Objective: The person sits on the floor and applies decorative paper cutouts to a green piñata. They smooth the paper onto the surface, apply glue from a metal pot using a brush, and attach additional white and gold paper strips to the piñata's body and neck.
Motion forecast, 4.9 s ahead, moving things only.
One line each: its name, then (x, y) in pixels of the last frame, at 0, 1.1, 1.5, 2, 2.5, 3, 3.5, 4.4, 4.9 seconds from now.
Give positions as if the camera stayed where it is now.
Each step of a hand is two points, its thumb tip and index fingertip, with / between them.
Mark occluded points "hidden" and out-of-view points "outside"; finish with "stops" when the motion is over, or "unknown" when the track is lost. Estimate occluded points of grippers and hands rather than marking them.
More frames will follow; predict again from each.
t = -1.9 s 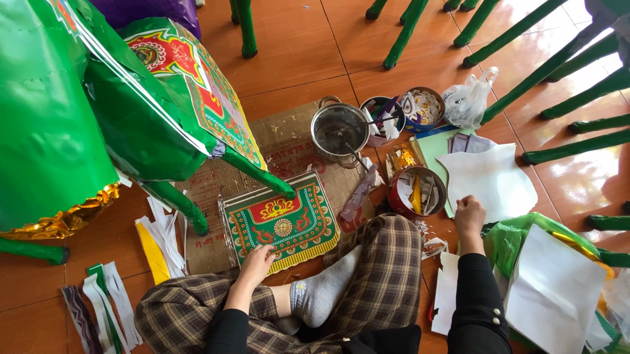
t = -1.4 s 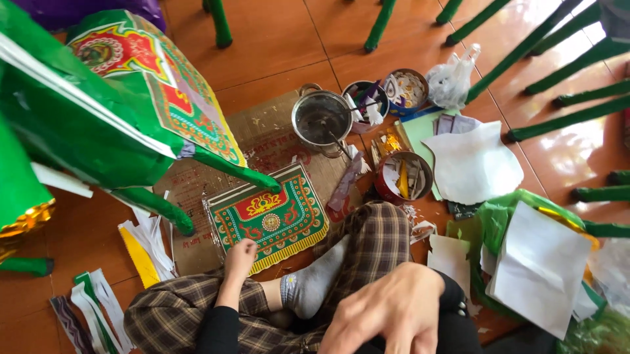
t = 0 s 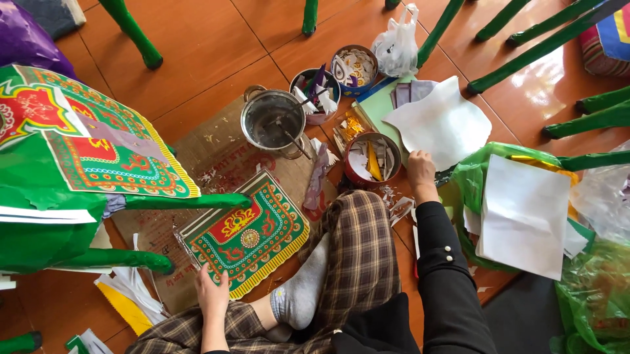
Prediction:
shaped paper cutout with white back and patterned front: (439, 124) (274, 237) (238, 261) (241, 254) (236, 255) (244, 256) (233, 257) (238, 261) (240, 254)
thin dark glue brush: (307, 100) (307, 100) (307, 100) (296, 114) (264, 158) (269, 164) (264, 170) (272, 216) (203, 258)
left hand: (224, 271)/(207, 263) (217, 273)/(227, 257) (218, 274)/(221, 269) (209, 274)/(211, 270) (211, 270)/(212, 265) (222, 282)/(209, 266) (217, 280)/(193, 260) (219, 278)/(200, 266) (207, 274)/(207, 271)
right hand: (418, 157)/(415, 158) (242, 273)/(244, 269) (246, 221)/(247, 222) (299, 121)/(286, 116) (279, 185)/(274, 168) (279, 182)/(279, 175) (280, 187)/(273, 179) (297, 238)/(285, 224) (235, 265)/(217, 261)

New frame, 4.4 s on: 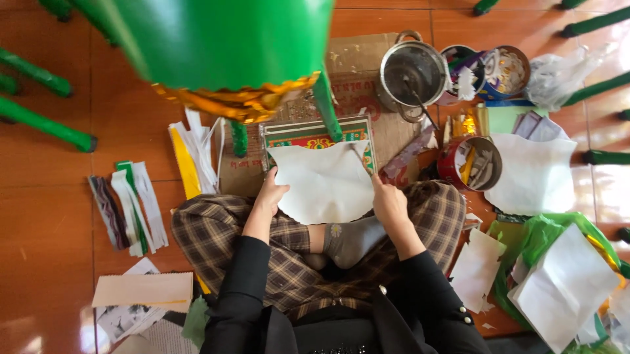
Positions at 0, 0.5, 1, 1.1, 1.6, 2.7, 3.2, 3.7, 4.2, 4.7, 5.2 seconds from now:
shaped paper cutout with white back and patterned front: (323, 183) (329, 177) (321, 179) (319, 178) (319, 180) (318, 184) (320, 184) (322, 179) (346, 176) (346, 166) (339, 177)
thin dark glue brush: (362, 162) (286, 162) (291, 194) (291, 201) (368, 162) (382, 160) (406, 102) (421, 103) stops
left hand: (291, 188)/(275, 167) (282, 178)/(278, 175) (268, 171)/(272, 176) (270, 170)/(270, 176) (276, 179)/(270, 180) (280, 184)/(277, 178) (286, 183)/(281, 178) (299, 177)/(295, 168) (339, 183)/(341, 163) (350, 183)/(349, 160) (311, 150)/(316, 139)
right hand: (379, 194)/(373, 176) (316, 184)/(302, 172) (322, 214)/(310, 205) (321, 218)/(309, 210) (391, 180)/(386, 175) (408, 163)/(405, 166) (422, 129)/(419, 122) (340, 174)/(336, 166) (346, 146)/(350, 143) (357, 147)/(358, 145) (347, 179)/(345, 172)

